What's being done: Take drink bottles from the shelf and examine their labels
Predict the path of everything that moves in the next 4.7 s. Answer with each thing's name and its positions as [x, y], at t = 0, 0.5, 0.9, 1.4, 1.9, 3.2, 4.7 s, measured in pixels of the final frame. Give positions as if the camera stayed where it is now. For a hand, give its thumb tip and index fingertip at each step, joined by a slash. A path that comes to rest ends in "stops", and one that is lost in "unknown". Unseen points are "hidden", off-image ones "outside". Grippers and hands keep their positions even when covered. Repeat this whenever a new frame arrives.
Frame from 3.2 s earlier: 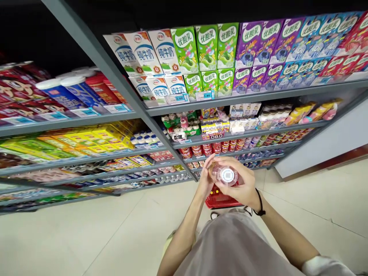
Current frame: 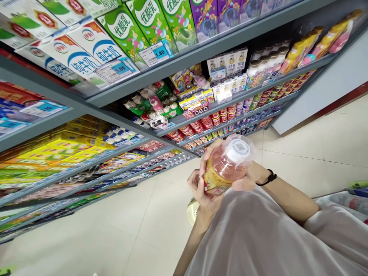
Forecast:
gold and red labeled drink bottle: [225, 166] [223, 166] [217, 168] [231, 156] [245, 146] [297, 108] [211, 131]

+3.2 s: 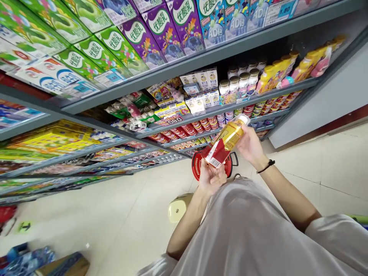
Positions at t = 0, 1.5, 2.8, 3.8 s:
gold and red labeled drink bottle: [227, 142] [147, 151] [118, 183] [173, 175]
left hand: [208, 154]/[218, 176] [147, 165]/[161, 156] [74, 174]/[95, 163] [154, 172]/[158, 173]
right hand: [241, 124]/[235, 125] [155, 175]/[158, 159] [152, 192]/[138, 179] [189, 166]/[182, 172]

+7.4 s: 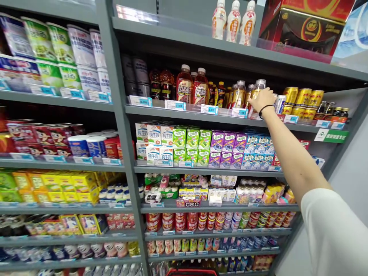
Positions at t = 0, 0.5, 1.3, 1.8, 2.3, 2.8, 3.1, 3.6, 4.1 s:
gold and red labeled drink bottle: [257, 97] [259, 89] [195, 255] outside outside outside outside outside outside
right hand: [247, 98]/[264, 91] [247, 96]/[270, 78] [183, 263]/[200, 231] outside/[190, 256] outside/[201, 255] outside/[255, 272] outside outside outside

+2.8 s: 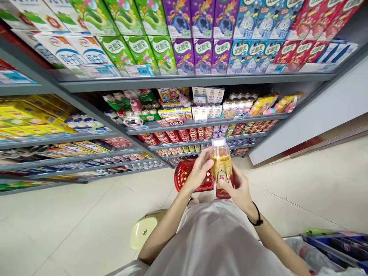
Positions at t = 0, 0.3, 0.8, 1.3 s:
gold and red labeled drink bottle: [222, 169] [236, 171] [238, 173] [209, 192]
left hand: [215, 160]/[217, 150] [233, 148]/[232, 147] [216, 157]/[218, 154] [181, 183]/[182, 180]
right hand: [218, 180]/[223, 161] [245, 180]/[236, 172] [246, 188]/[254, 170] [224, 202]/[228, 176]

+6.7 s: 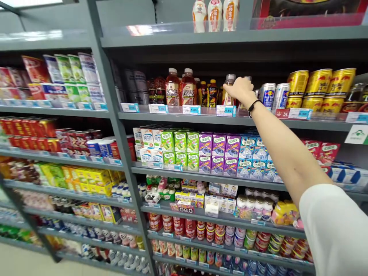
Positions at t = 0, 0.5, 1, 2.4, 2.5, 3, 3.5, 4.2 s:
gold and red labeled drink bottle: [244, 94] [226, 83] [192, 173] [104, 274] [104, 272] [99, 275] outside outside
right hand: [222, 86]/[232, 86] [217, 81]/[235, 75] [179, 173]/[199, 154] outside/[131, 241] outside/[133, 240] outside/[112, 257] outside outside

